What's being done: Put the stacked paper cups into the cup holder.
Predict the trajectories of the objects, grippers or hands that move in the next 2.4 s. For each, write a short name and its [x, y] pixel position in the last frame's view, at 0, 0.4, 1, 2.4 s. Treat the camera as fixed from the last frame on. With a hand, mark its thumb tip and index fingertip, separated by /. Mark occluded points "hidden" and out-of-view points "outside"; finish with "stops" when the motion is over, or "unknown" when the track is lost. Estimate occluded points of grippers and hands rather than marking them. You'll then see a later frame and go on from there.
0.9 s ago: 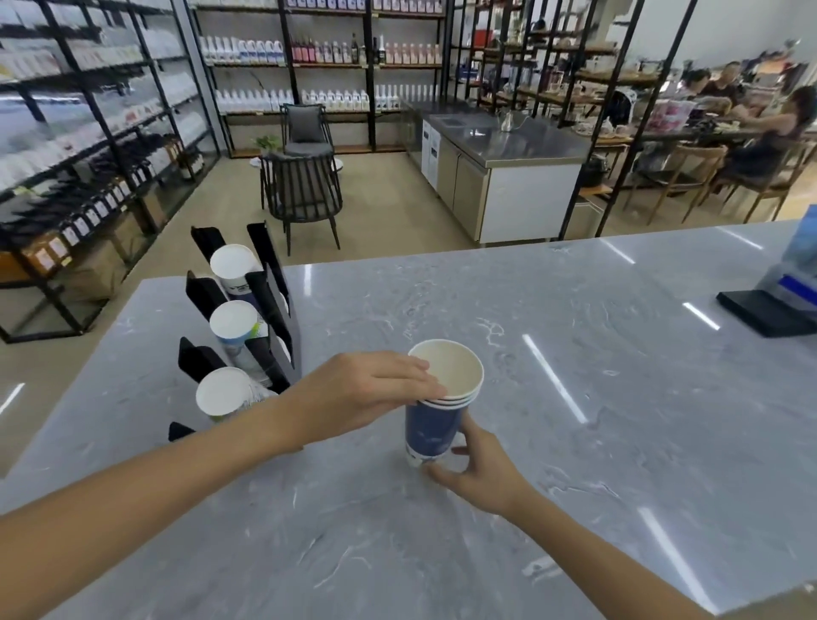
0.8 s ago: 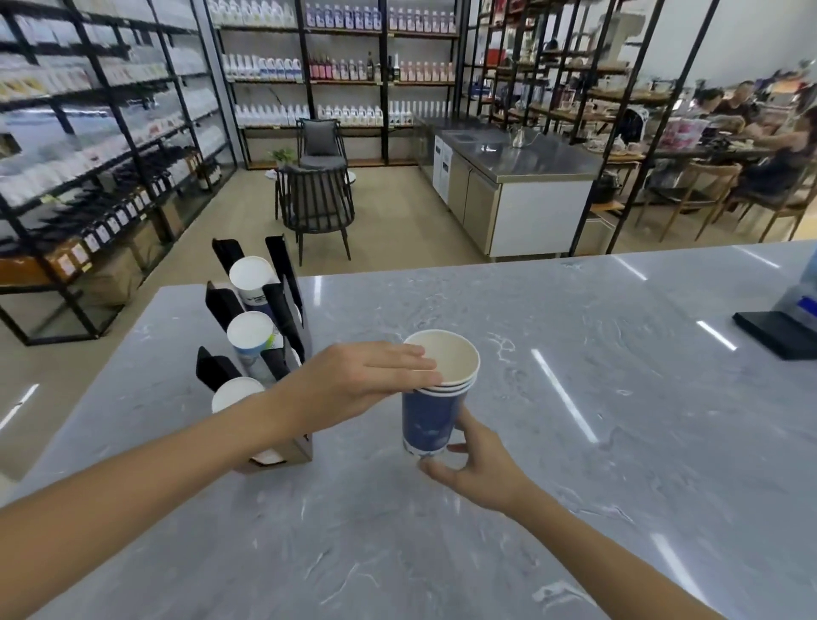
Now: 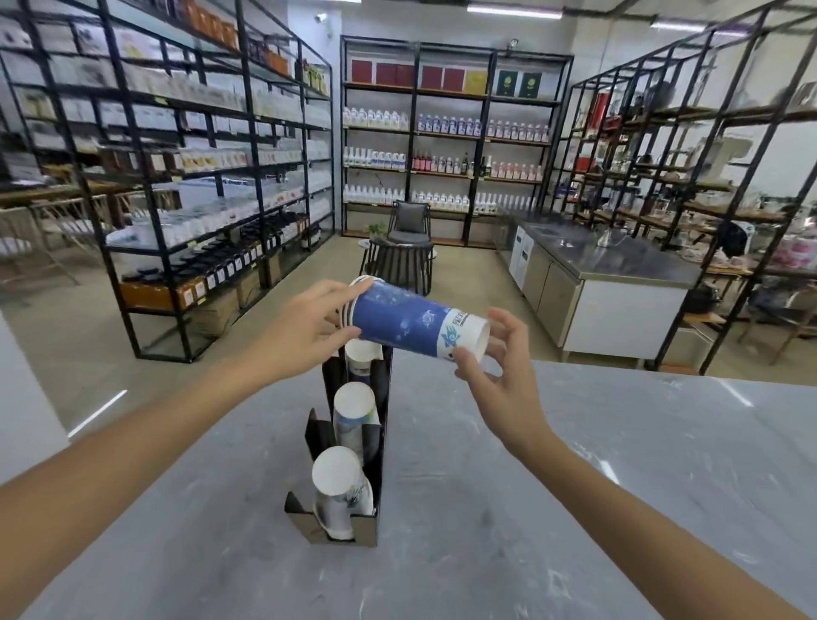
stack of blue paper cups: [414, 321] [384, 298] [366, 310] [358, 349]
left hand: [356, 331]/[370, 278] [354, 343]/[355, 295] [350, 349]/[343, 316] [340, 347]/[354, 311]
right hand: [458, 351]/[486, 314] [400, 271]/[413, 240] [363, 289]/[371, 255] [360, 338]/[369, 301]

